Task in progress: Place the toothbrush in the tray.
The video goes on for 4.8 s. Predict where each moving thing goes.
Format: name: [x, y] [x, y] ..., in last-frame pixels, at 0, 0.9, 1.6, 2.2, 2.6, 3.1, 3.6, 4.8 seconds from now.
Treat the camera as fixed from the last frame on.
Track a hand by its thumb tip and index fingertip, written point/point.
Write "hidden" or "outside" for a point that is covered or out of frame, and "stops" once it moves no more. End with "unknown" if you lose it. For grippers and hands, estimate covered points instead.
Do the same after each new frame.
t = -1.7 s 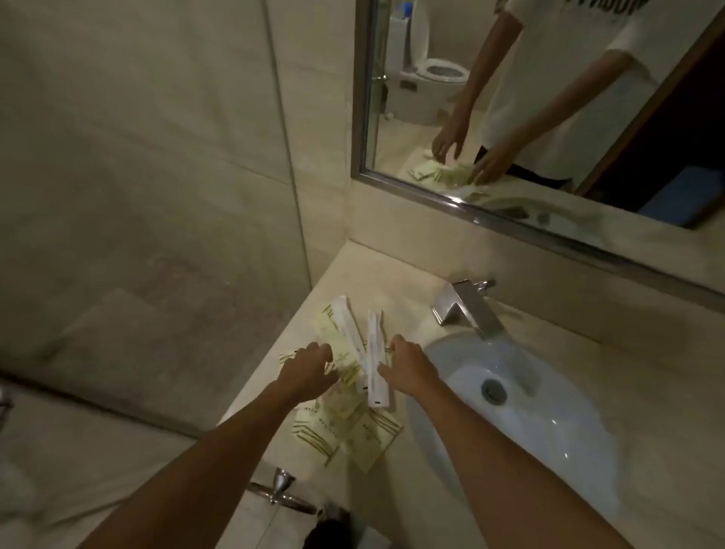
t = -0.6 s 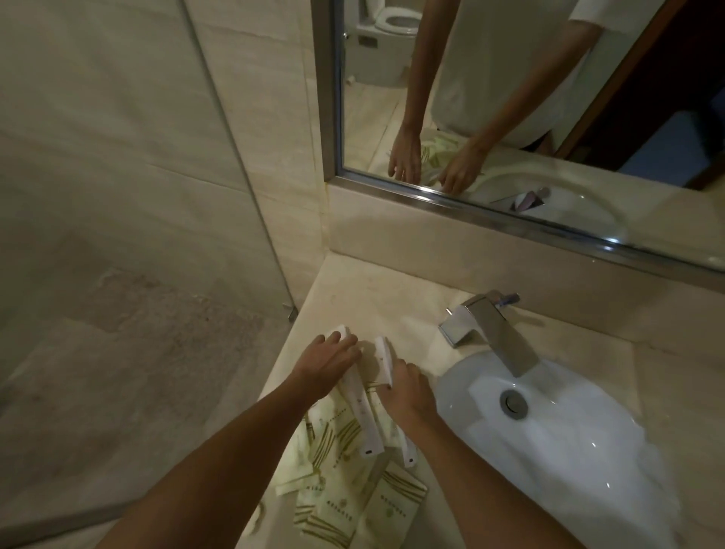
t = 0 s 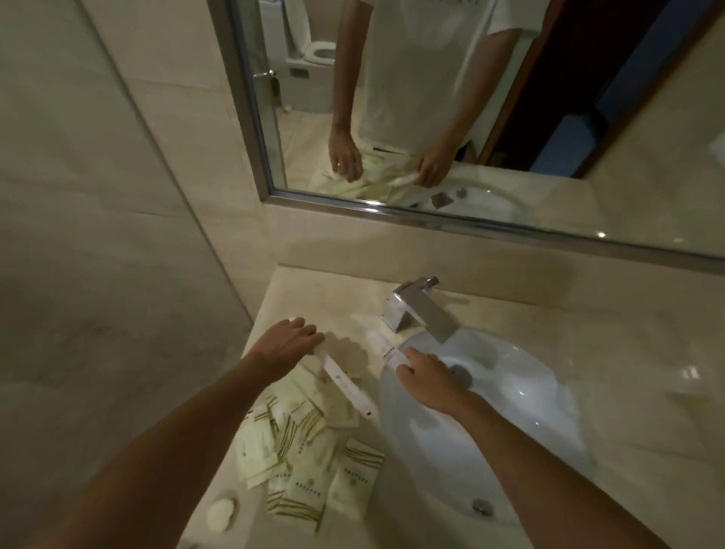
white wrapped toothbrush: [402, 364] [652, 417] [634, 451] [645, 456] stops
white wrapped toothbrush: [340, 379] [572, 402] [607, 402] [652, 448] [659, 450] [663, 450] [659, 448] [652, 446]
left hand: [305, 356]/[312, 345] [538, 386]/[529, 377] [574, 396]/[564, 385] [615, 415]/[626, 409] [600, 471]/[611, 454] [607, 425]/[609, 428] [601, 438]/[611, 427] [510, 384]/[510, 386]
right hand: [404, 364]/[404, 369] [661, 427]/[661, 414] [643, 452]/[634, 448] [721, 434]/outside outside [712, 425]/[721, 439] [692, 423]/[688, 431] [608, 385]/[606, 392]

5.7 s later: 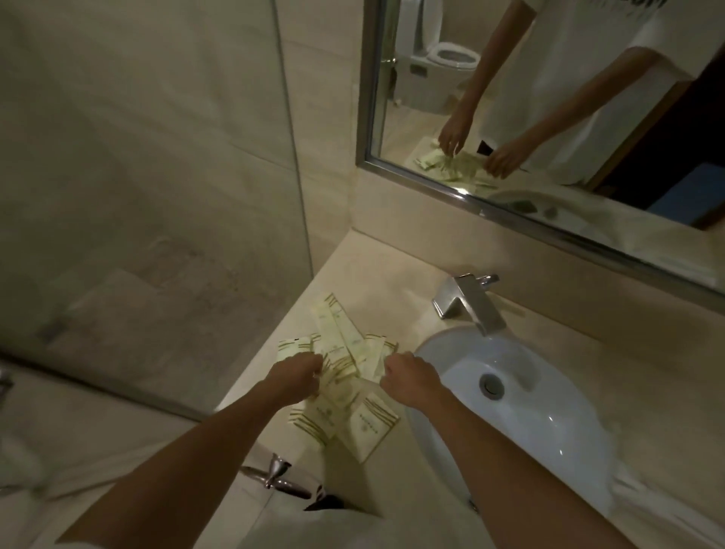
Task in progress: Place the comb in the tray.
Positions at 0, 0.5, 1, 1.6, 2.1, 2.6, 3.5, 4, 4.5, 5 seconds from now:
long cream comb packet: [347, 333] [344, 326] [344, 320] [366, 312] [474, 363] [652, 460] [647, 470] [651, 480] [679, 495] [673, 498]
long cream comb packet: [330, 338] [324, 334] [327, 331] [338, 323] [434, 358] [584, 427] [612, 427] [630, 438] [649, 454] [686, 480]
left hand: [317, 377]/[317, 371] [319, 340]/[333, 322] [319, 339]/[337, 315] [325, 313]/[329, 309] [394, 358]/[411, 348] [570, 405]/[576, 399] [597, 409]/[598, 403] [610, 416]/[611, 415] [623, 430]/[631, 430] [643, 450]/[671, 456]
right hand: [388, 375]/[392, 377] [349, 334]/[353, 326] [344, 325]/[345, 326] [366, 317]/[373, 316] [488, 373]/[493, 376] [691, 486]/[685, 483] [661, 483]/[669, 464] [653, 484]/[647, 474] [659, 495]/[656, 507] [680, 507]/[668, 512]

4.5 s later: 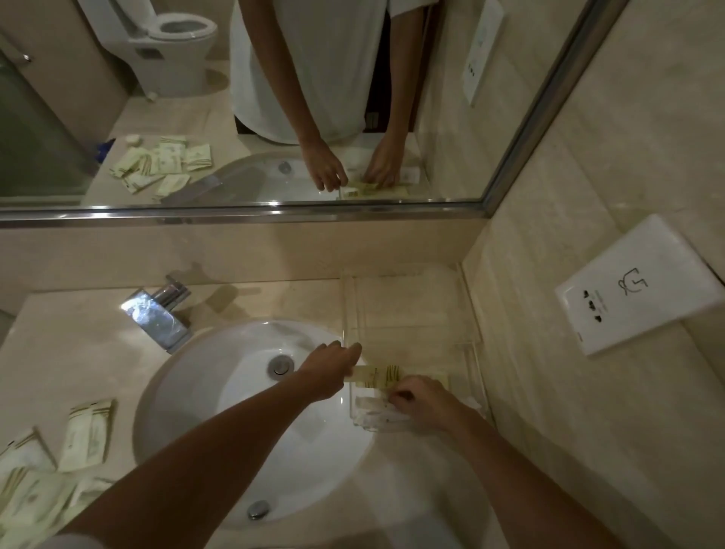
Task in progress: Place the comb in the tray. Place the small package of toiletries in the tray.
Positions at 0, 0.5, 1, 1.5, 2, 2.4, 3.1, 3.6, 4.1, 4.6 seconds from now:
long cream comb packet: [365, 374] [404, 374] [412, 379] [401, 384] [389, 392] stops
small cream toiletry sachet: [108, 520] [108, 520] [108, 520] [108, 520] [108, 520] [108, 520] [108, 520] [107, 522] [143, 496] [261, 436]
small cream toiletry sachet: hidden hidden hidden hidden hidden hidden [22, 512] [46, 492] [41, 481] [191, 428]
left hand: [345, 362]/[351, 358] [374, 367]/[396, 357] [378, 375]/[403, 364] [375, 373]/[396, 362] [281, 365]/[283, 370] [141, 426]/[146, 423] [16, 523]/[14, 475] [35, 513]/[46, 453] [28, 482]/[43, 457] [180, 425]/[190, 409]
right hand: [393, 399]/[392, 411] [405, 400]/[403, 408] [409, 398]/[405, 402] [418, 388]/[413, 393] [362, 363]/[364, 373] [224, 399]/[229, 405] [75, 541]/[84, 478] [91, 525]/[104, 481] [126, 503]/[146, 477] [260, 439]/[270, 427]

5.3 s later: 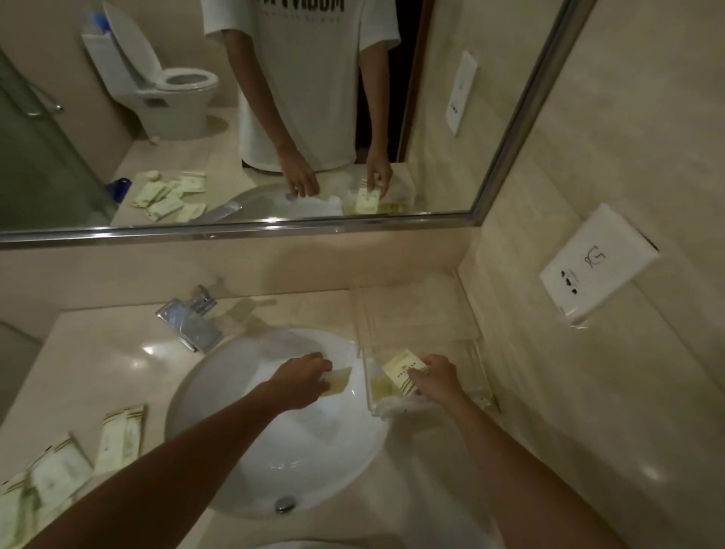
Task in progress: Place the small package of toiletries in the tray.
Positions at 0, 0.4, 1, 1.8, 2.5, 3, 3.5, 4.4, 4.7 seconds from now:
small cream toiletry sachet: [406, 371] [402, 362] [403, 354] [395, 351] stops
small cream toiletry sachet: [333, 381] [338, 371] [342, 366] [348, 359] [402, 355] [408, 365] [401, 356] [398, 349] [402, 349]
left hand: [328, 379]/[327, 372] [334, 370]/[331, 363] [338, 364]/[337, 355] [348, 361]/[344, 355] [407, 374]/[395, 343] [406, 362]/[401, 351] [394, 370]/[396, 350] [388, 361]/[388, 351] [396, 360]/[390, 351]
right hand: [410, 372]/[415, 369] [402, 357]/[415, 357] [403, 359]/[426, 351] [420, 353]/[431, 349] [454, 353]/[455, 351] [456, 357]/[454, 357] [457, 360]/[457, 359] [453, 367]/[454, 371] [454, 369]/[453, 369]

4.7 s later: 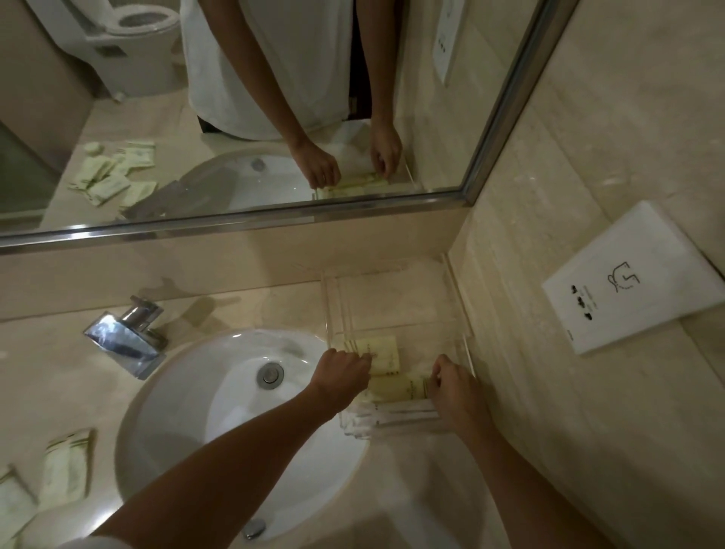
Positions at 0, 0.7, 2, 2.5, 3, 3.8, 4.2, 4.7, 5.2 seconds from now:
small cream toiletry sachet: hidden hidden outside outside outside [279, 420] [366, 377] [367, 356] [370, 349]
small cream toiletry sachet: hidden outside outside outside outside [205, 418] [293, 383] [308, 376] [364, 367]
left hand: [369, 370]/[363, 356] [227, 390]/[222, 385] outside outside outside [200, 438]/[187, 434] [282, 392]/[273, 395] [304, 381]/[291, 382] [348, 389]/[354, 376]
right hand: [437, 377]/[436, 377] [336, 369]/[336, 372] outside outside [34, 535]/[46, 522] [292, 416]/[307, 403] [385, 376]/[396, 372] [382, 366]/[388, 361] [415, 365]/[419, 370]

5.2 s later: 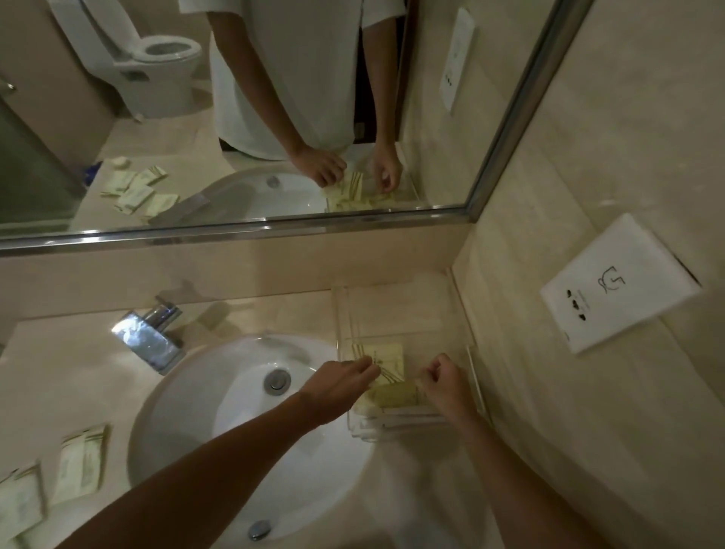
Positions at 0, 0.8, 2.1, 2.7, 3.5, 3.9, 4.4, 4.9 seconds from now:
small cream toiletry sachet: [376, 371] [380, 361] [384, 352] stops
narrow cream toiletry sachet: [80, 463] [80, 463] [80, 463] [80, 463] [80, 463] [74, 464] [65, 483] [125, 459]
narrow cream toiletry sachet: outside outside outside outside outside outside outside [40, 483]
left hand: [362, 391]/[368, 377] [355, 388]/[366, 371] [225, 398]/[219, 403] [18, 514]/[16, 517] outside outside outside [39, 497]/[27, 495]
right hand: [424, 372]/[428, 377] [434, 373]/[439, 378] [310, 389]/[315, 389] [128, 473]/[137, 471] [47, 493]/[55, 460] [67, 492]/[70, 433] [58, 477]/[77, 449] [137, 470]/[147, 463]

